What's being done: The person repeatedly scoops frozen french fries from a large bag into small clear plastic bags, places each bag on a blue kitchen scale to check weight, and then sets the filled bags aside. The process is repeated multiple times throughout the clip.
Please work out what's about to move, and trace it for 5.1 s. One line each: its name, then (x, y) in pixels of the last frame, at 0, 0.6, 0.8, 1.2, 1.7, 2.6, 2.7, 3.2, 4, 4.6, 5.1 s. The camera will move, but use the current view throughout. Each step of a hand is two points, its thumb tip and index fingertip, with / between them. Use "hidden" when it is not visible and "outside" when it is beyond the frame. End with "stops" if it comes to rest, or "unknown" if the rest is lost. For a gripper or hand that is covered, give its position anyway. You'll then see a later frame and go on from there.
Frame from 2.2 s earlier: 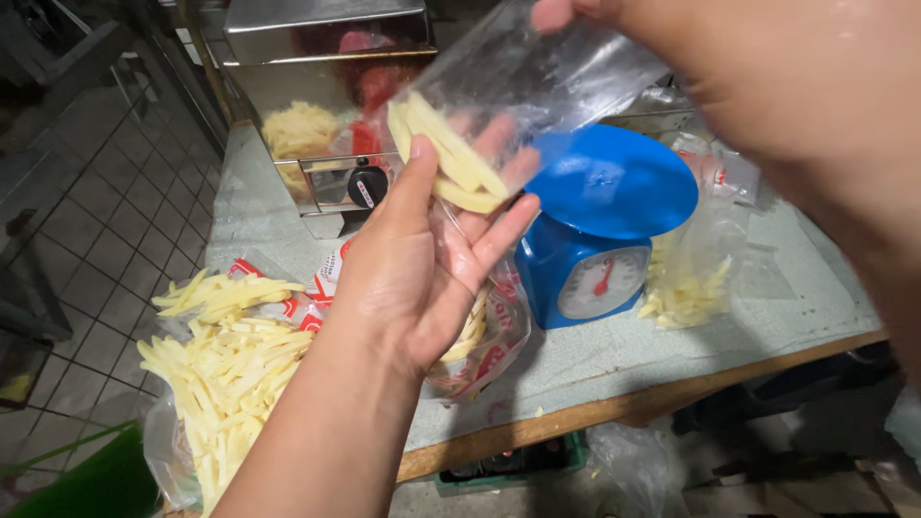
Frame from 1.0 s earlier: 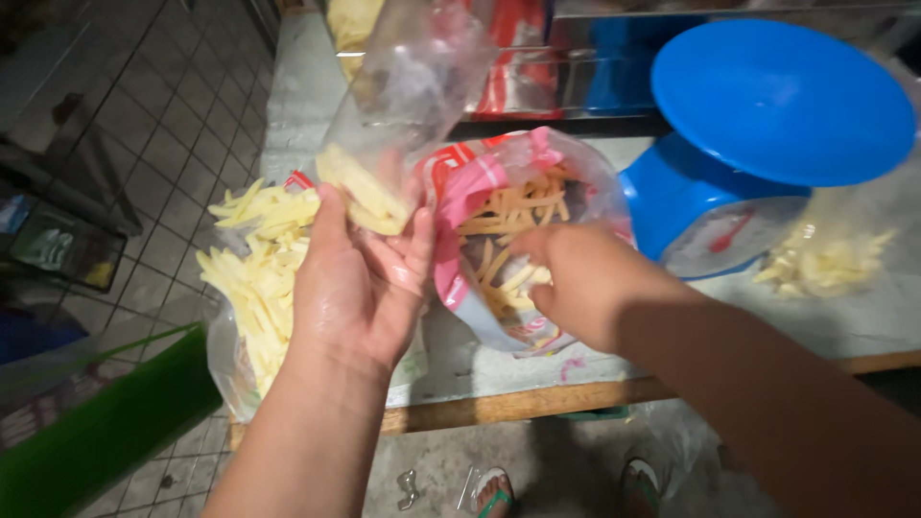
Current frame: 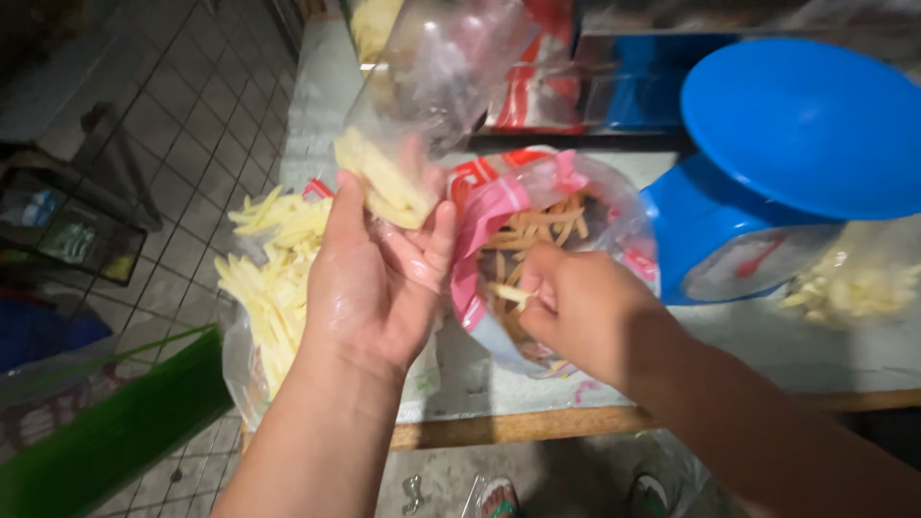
small clear plastic bag of fries: (414, 122) (450, 33) (500, 10) outside outside (556, 40) (529, 54) (483, 82) (513, 100) (482, 104) (487, 143)
few frozen french fries: (512, 295) (709, 49) outside outside hidden hidden hidden hidden hidden hidden hidden
left hand: (346, 170)/(391, 142) (354, 117)/(408, 79) (390, 105)/(451, 58) (477, 69)/(555, 12) (535, 66)/(598, 5) (432, 109)/(496, 58) (419, 119)/(483, 71) (392, 137)/(451, 99) (400, 141)/(467, 113) (383, 136)/(444, 107) (374, 161)/(440, 129)
right hand: (532, 307)/(538, 292) (804, 31)/(776, 5) outside outside outside outside outside (535, 306)/(537, 246) (515, 324)/(486, 276) (519, 321)/(486, 303) (491, 244)/(481, 200)

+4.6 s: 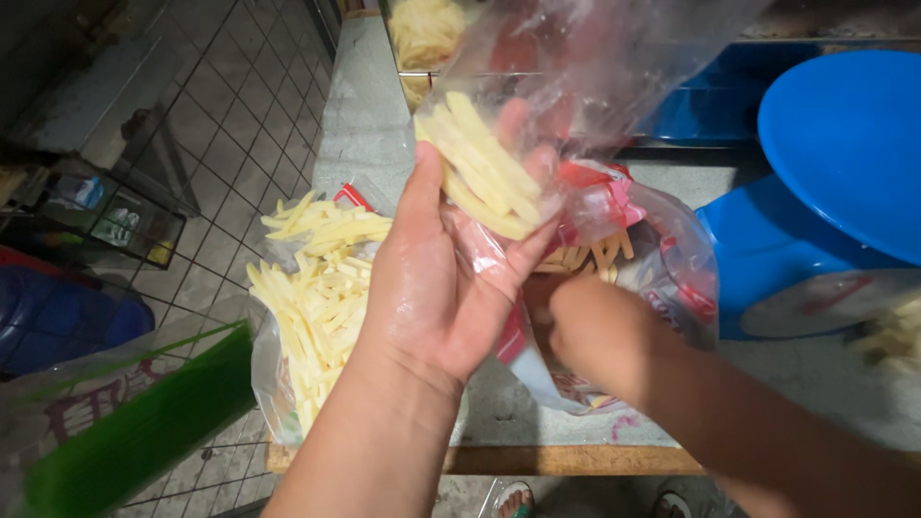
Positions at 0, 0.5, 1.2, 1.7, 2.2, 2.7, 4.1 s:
small clear plastic bag of fries: (532, 108) (536, 152) (555, 141) (561, 145) (542, 146) (413, 107) (241, 130)
clump of frozen french fries: hidden hidden hidden hidden (584, 307) (604, 310) (426, 311)
left hand: (422, 144)/(489, 110) (411, 170)/(483, 134) (421, 180)/(503, 146) (432, 183)/(508, 152) (422, 190)/(487, 155) (336, 176)/(386, 126) (193, 184)/(232, 127)
right hand: (556, 336)/(520, 313) (530, 254)/(521, 206) (527, 245)/(521, 214) (533, 264)/(520, 227) (563, 268)/(546, 237) (622, 316)/(606, 270) (484, 288)/(454, 250)

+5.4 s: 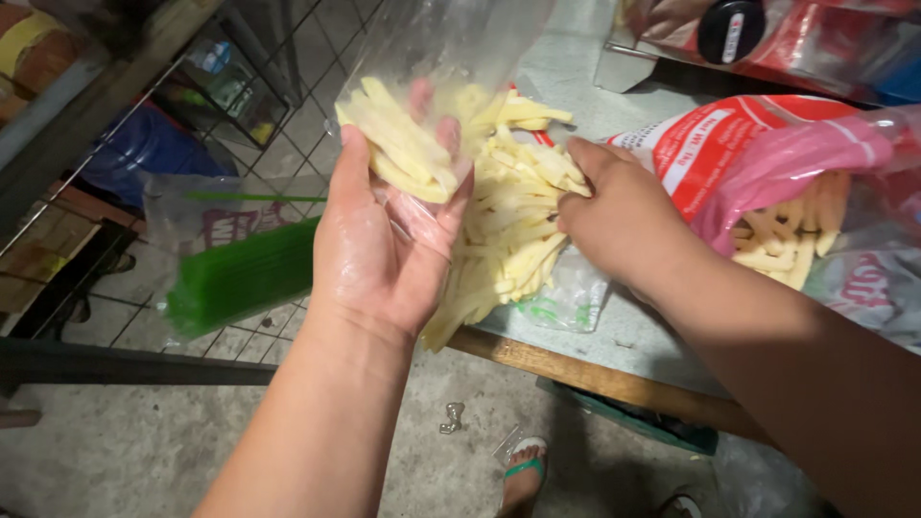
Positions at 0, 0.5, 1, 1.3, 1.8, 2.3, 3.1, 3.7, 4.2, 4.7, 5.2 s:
small clear plastic bag of fries: (424, 94) (558, 49) (895, 87) outside (875, 91) (649, 78) (641, 117) (651, 114) (647, 7) outside outside
few frozen french fries: hidden hidden hidden hidden hidden hidden hidden (698, 277) (893, 184) hidden hidden
left hand: (347, 131)/(399, 95) (489, 71)/(550, 30) (691, 71)/(793, 57) (708, 87)/(804, 93) (654, 119)/(736, 114) (562, 126)/(639, 114) (536, 142)/(613, 134) (544, 146)/(616, 133) (547, 99)/(625, 77) (652, 63)/(756, 39) (739, 25)/outside
right hand: (567, 200)/(573, 137) (654, 209)/(621, 207) unknown

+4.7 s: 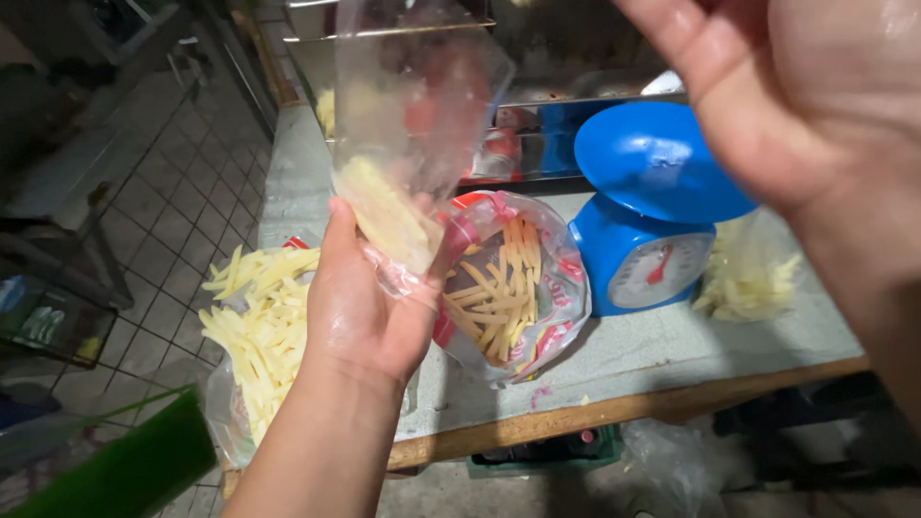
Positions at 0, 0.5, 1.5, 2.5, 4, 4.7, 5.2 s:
small clear plastic bag of fries: (403, 151) (438, 134) (375, 157) (359, 211) (422, 149) (456, 150) (484, 114)
few frozen french fries: hidden hidden hidden (484, 327) hidden (464, 124) hidden
left hand: (337, 204)/(396, 176) (369, 176)/(431, 139) (344, 201)/(393, 181) (310, 246)/(361, 220) (332, 195)/(388, 155) (366, 179)/(438, 145) (425, 155)/(466, 111)

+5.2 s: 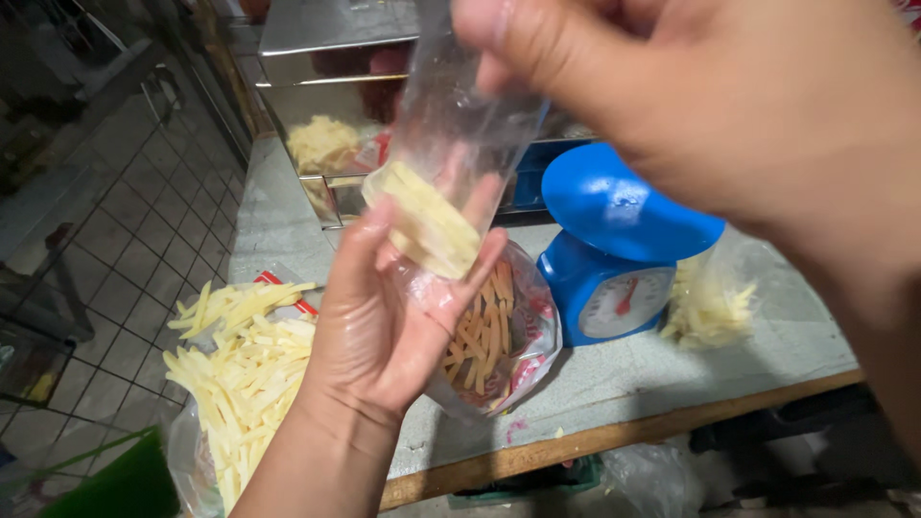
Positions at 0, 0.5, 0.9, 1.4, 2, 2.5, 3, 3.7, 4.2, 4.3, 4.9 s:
small clear plastic bag of fries: (449, 158) (481, 141) (503, 161) (496, 189) (346, 253) (320, 255) (352, 222) (354, 173) (486, 183) (547, 200) (666, 208)
few frozen french fries: hidden hidden hidden hidden hidden hidden (460, 359) (505, 286) (625, 35) (650, 102) hidden
left hand: (390, 198)/(434, 150) (446, 196)/(450, 140) (443, 192)/(480, 168) (404, 245)/(453, 204) (305, 326)/(344, 278) (270, 305)/(311, 276) (277, 269)/(323, 245) (323, 231)/(352, 201) (431, 248)/(469, 204) (460, 256)/(498, 210) (651, 277)/(602, 217)
right hand: (485, 47)/(495, 67) outside/(612, 0) (607, 67)/(588, 88) (706, 0)/(620, 39) (552, 200)/(525, 226) (472, 374)/(452, 331) (459, 377)/(447, 346) (506, 292)/(503, 285) (754, 15)/(732, 31) (739, 39)/(709, 53) (839, 79)/(772, 107)

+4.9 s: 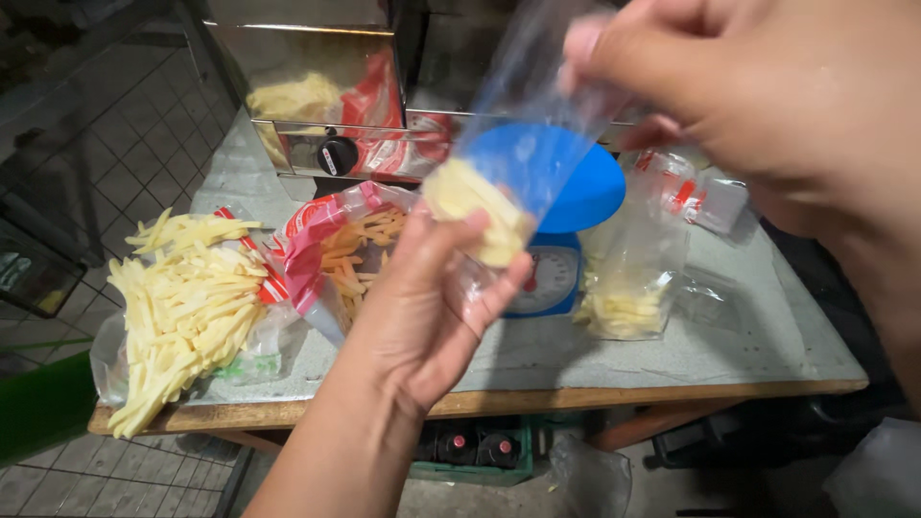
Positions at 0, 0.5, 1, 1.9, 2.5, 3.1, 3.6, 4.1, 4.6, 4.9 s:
small clear plastic bag of fries: (511, 158) (588, 204) (593, 225) (593, 206) stops
left hand: (475, 211)/(472, 166) (553, 217)/(541, 163) (531, 210)/(547, 194) (490, 269)/(500, 243) outside/(531, 491) outside outside/(440, 497) (293, 348)/(303, 322) (342, 238)/(339, 179) (350, 232)/(354, 180)
right hand: (581, 36)/(572, 67) (676, 152)/(651, 171) (668, 222)/(663, 221) (757, 277)/(705, 287) outside outside outside (397, 377)/(403, 365) (399, 287)/(402, 267) (375, 288)/(377, 253)

